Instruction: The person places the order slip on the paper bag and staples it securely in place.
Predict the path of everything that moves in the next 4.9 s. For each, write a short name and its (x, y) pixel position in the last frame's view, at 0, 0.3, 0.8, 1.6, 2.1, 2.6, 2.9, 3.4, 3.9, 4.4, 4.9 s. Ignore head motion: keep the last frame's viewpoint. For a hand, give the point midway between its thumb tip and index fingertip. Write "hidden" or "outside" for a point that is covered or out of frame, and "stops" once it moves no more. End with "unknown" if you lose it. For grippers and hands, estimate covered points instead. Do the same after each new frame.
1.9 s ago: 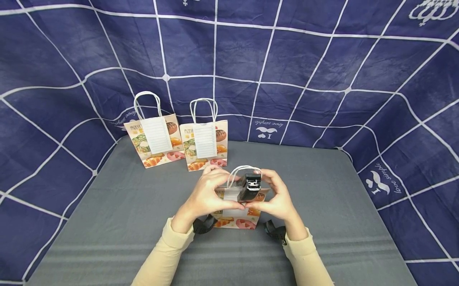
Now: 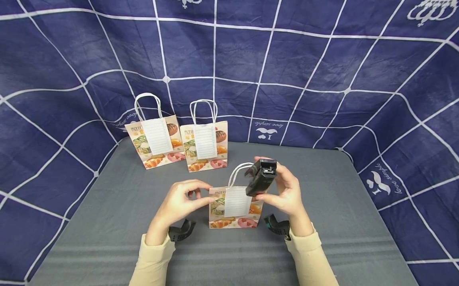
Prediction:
black stapler: (261, 176) (270, 178) (283, 177) (286, 175) (292, 175) (295, 177) (296, 179) (291, 184) (290, 188) (290, 190) (287, 194)
bread-print paper bag with order slip: (235, 207) (236, 207) (226, 201) (197, 188) (178, 184) (163, 180) (155, 179) (142, 180) (134, 180) (127, 181) (127, 181)
left hand: (209, 197) (207, 199) (197, 188) (163, 178) (140, 177) (123, 177) (113, 178) (98, 180) (89, 182) (82, 183) (82, 184)
right hand: (258, 183) (265, 185) (280, 185) (293, 182) (301, 180) (303, 182) (303, 186) (298, 189) (298, 190) (297, 192) (294, 193)

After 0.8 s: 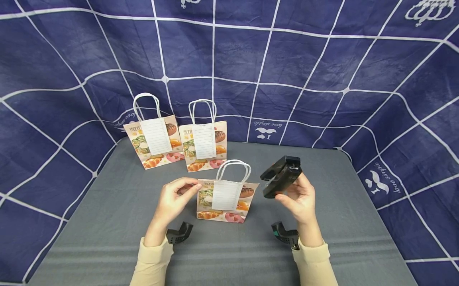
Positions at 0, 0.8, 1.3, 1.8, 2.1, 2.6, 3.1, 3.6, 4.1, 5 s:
black stapler: (282, 176) (285, 175) (291, 174) (294, 177) (295, 179) (290, 183) (289, 187) (290, 190) (287, 194) (284, 194)
bread-print paper bag with order slip: (225, 201) (196, 188) (177, 184) (162, 180) (154, 180) (141, 180) (133, 180) (125, 181) stops
left hand: (196, 188) (162, 178) (139, 177) (122, 177) (111, 179) (96, 180) (88, 182) (80, 183) stops
right hand: (279, 185) (292, 181) (300, 180) (302, 182) (302, 185) (297, 189) (297, 190) (296, 191) (293, 193) (292, 193)

